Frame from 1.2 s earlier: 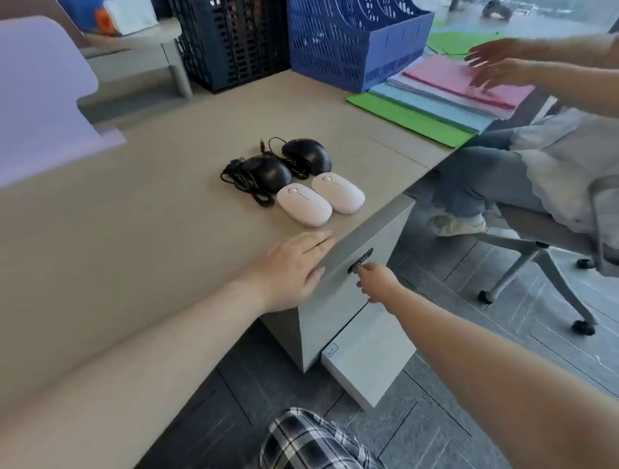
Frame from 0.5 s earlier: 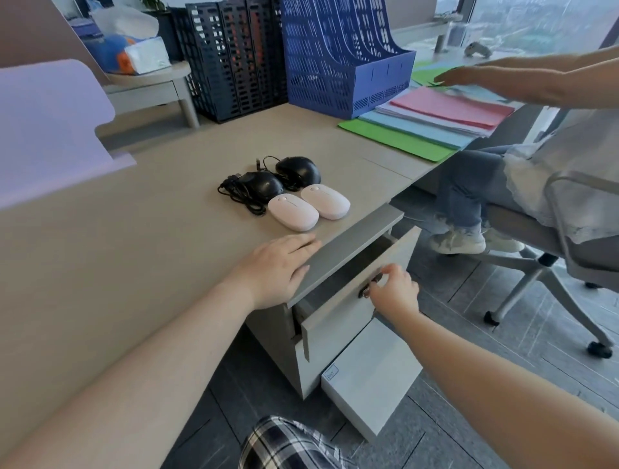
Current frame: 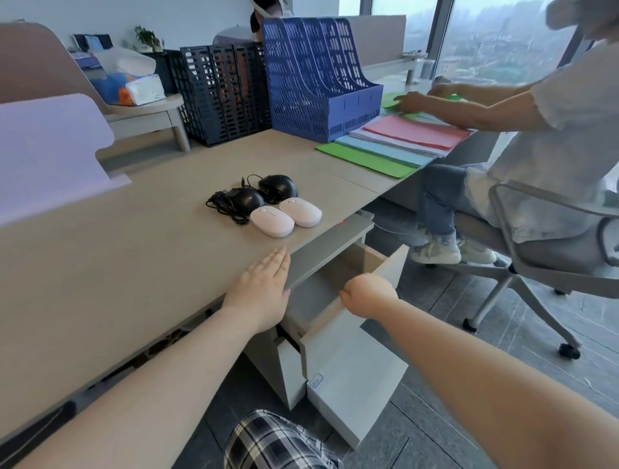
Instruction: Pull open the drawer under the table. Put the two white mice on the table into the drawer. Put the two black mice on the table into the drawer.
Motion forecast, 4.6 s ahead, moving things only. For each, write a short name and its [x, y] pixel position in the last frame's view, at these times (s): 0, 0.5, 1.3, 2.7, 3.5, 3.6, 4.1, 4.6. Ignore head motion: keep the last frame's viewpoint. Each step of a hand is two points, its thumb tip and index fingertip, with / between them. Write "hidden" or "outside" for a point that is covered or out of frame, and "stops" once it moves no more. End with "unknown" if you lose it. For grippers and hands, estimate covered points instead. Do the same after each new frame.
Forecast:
light wooden drawer: [340, 305] [371, 336] [378, 337] stops
white wireless mouse: [272, 221] [272, 221] [272, 221] [345, 295] [340, 314] [339, 314] [333, 312] [333, 312]
white wireless mouse: [300, 212] [300, 212] [300, 212] [370, 275] [346, 294] [346, 294] [350, 298] [350, 298]
left hand: [290, 281]/[286, 245] [288, 290]/[283, 253] [292, 242]/[261, 211] [365, 305]/[325, 263] [355, 328]/[327, 286] [357, 324]/[326, 284] [342, 271]/[330, 268] [272, 219]/[244, 188]
right hand: [344, 288]/[353, 303] [413, 328]/[424, 343] [330, 230]/[337, 225] [365, 282]/[374, 267] [344, 302]/[353, 290] [345, 299]/[355, 290] [360, 256]/[365, 269] [290, 203]/[299, 182]

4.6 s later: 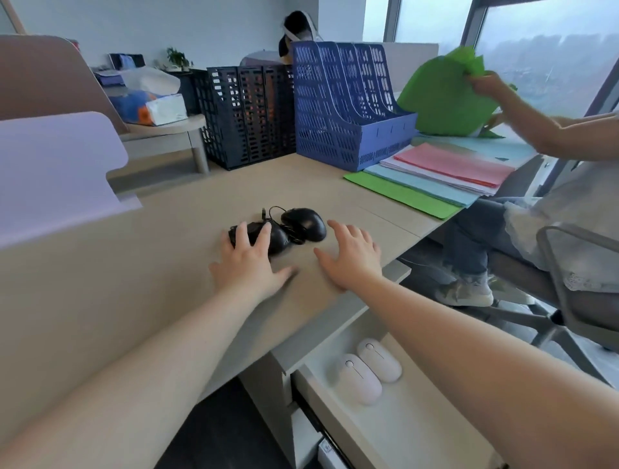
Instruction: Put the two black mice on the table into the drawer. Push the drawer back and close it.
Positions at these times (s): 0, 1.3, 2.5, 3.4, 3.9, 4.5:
light wooden drawer: [406, 406] [406, 406] [406, 406] [406, 406] [406, 406] [390, 395]
black wired mouse: [261, 238] [346, 286] [408, 442] [419, 459] stops
black wired mouse: [303, 224] [394, 263] [422, 402] [435, 401] [461, 422] [461, 422]
left hand: [296, 265]/[265, 224] [342, 303]/[354, 281] [412, 449]/[414, 420] [419, 441]/[405, 414] [418, 369]/[408, 344] [344, 289]/[321, 261]
right hand: [318, 246]/[329, 220] [394, 275]/[393, 241] [433, 416]/[415, 381] [434, 395]/[422, 366] [517, 396]/[529, 358] [454, 357]/[479, 341]

